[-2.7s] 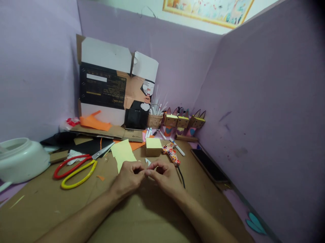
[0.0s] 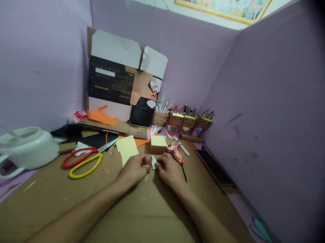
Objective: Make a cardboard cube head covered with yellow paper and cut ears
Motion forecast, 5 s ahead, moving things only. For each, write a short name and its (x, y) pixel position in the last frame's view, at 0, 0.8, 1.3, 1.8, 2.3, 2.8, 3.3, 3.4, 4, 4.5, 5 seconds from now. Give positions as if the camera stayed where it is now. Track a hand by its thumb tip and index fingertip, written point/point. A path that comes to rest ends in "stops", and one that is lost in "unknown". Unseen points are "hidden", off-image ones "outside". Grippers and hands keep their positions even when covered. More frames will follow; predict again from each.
white marker with blue band: (183, 148) (183, 148) (182, 145) (185, 141) (189, 135) (159, 157) (157, 164) (157, 164) (155, 164) (149, 164) (176, 155)
white marker cap: (179, 143) (179, 143) (177, 139) (178, 134) (180, 128) (145, 154) (148, 161) (147, 162) (146, 162) (140, 162) (123, 139)
left hand: (147, 167)/(147, 166) (147, 171)/(148, 175) (146, 168)/(147, 172) (145, 167)/(146, 171) (144, 155)/(144, 152) (143, 156)/(146, 154) (144, 165)/(147, 165) (142, 164)/(143, 167) (143, 161)/(141, 166) (141, 160)/(132, 168) (123, 142)/(120, 150)
right hand: (158, 162)/(156, 161) (190, 144)/(187, 144) (184, 149)/(185, 150) unknown

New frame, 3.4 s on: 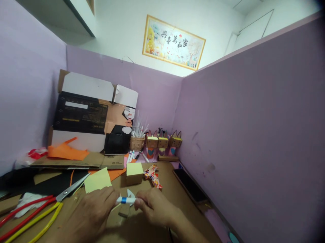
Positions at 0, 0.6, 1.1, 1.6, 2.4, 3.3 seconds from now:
white marker with blue band: (129, 200) (127, 200) (121, 202) (147, 185) (143, 182) (145, 184)
white marker cap: (119, 200) (118, 200) (110, 202) (92, 177) hidden (83, 204)
brown and white cardboard triangle: (124, 211) (124, 211) (124, 211) (124, 211) (124, 211) (132, 203)
left hand: (113, 205)/(116, 208) (114, 200)/(113, 207) (111, 200)/(101, 213) (93, 181)/(88, 192) unknown
right hand: (136, 203)/(136, 211) (135, 202)/(138, 209) (130, 202)/(135, 207) (148, 181)/(153, 198) (141, 190)/(143, 192) (135, 192)/(139, 196)

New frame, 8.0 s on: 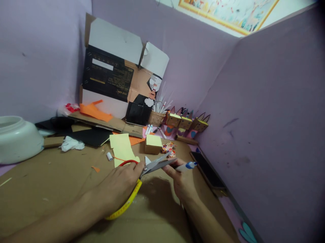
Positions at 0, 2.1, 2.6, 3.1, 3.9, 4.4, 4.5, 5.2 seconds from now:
white marker with blue band: (186, 167) (186, 156) (183, 155) (184, 155) (181, 156) (185, 157) (186, 158) (186, 161)
red and yellow scissors: (136, 176) (79, 152) stops
brown and white cardboard triangle: (147, 161) (147, 161) (147, 161) hidden hidden (157, 165) (156, 164) (159, 163)
left hand: (130, 176)/(145, 167) (81, 154)/(81, 147) (137, 155)/(136, 158) unknown
right hand: (161, 165)/(163, 165) (167, 158)/(169, 158) (165, 157)/(167, 158) (166, 157)/(168, 158) (162, 159)/(165, 160) (164, 159)/(166, 158) (166, 159)/(166, 158) (163, 162)/(161, 157)

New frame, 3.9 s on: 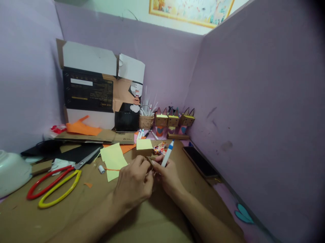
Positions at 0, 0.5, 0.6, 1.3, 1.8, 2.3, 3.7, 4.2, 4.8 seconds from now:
white marker with blue band: (168, 155) (170, 155) (170, 155) (170, 159) (173, 163) (173, 164) hidden (157, 162) (161, 159)
brown and white cardboard triangle: (151, 161) (150, 161) (148, 160) (149, 162) (150, 163) (149, 164) (152, 175) (143, 160) (145, 163)
left hand: (148, 171)/(150, 174) (149, 165)/(144, 158) (149, 164)/(144, 157) (151, 168)/(144, 165) (149, 167)/(146, 167) (148, 167)/(145, 169) (143, 177)/(155, 173) (140, 162)/(143, 162) (146, 165)/(144, 164)

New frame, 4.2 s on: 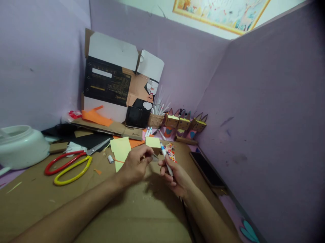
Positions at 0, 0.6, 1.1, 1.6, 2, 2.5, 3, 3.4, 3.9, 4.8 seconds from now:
white marker with blue band: (167, 161) (171, 159) (175, 160) (174, 163) (169, 158) (176, 155) (171, 156) stops
brown and white cardboard triangle: (155, 157) (156, 160) (156, 160) (156, 161) (158, 162) (163, 160) (160, 159) stops
left hand: (152, 159)/(154, 159) (157, 162)/(155, 161) (160, 160)/(156, 160) (160, 161)/(155, 161) (157, 160)/(158, 155) (160, 160)/(159, 158) (162, 161)/(160, 163) (159, 158)/(157, 167) (162, 167)/(164, 164) (154, 157)/(151, 160)
right hand: (165, 155)/(160, 163) (158, 166)/(156, 163) (159, 164)/(156, 166) (158, 165)/(157, 167) (162, 160)/(159, 165) stops

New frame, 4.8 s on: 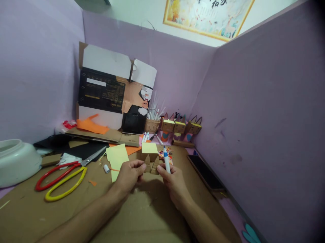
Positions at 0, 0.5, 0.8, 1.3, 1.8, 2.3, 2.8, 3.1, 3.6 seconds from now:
white marker with blue band: (167, 161) (164, 164) (164, 163) (165, 163) (169, 167) (169, 167) (170, 166) (172, 169) (169, 165)
brown and white cardboard triangle: (156, 165) (154, 168) (153, 168) (153, 169) (156, 173) (156, 173) (156, 174) (156, 176) (155, 172)
brown and white cardboard triangle: (147, 164) (151, 168) (151, 168) (152, 171) (154, 175) (154, 175) (154, 176) (154, 178) (154, 174)
left hand: (150, 164)/(147, 167) (151, 168)/(145, 171) (152, 168)/(148, 168) (151, 171)/(149, 173) (152, 175)/(152, 178) (154, 176)/(154, 182) (154, 177)/(153, 185) (155, 178)/(155, 186) (153, 177)/(153, 182)
right hand: (157, 166)/(158, 169) (154, 169)/(154, 173) (154, 169)/(153, 172) (154, 169)/(154, 164) (156, 171)/(154, 171) (156, 171)/(155, 172) (156, 173)/(155, 174) (157, 173)/(155, 176) (156, 173)/(154, 172)

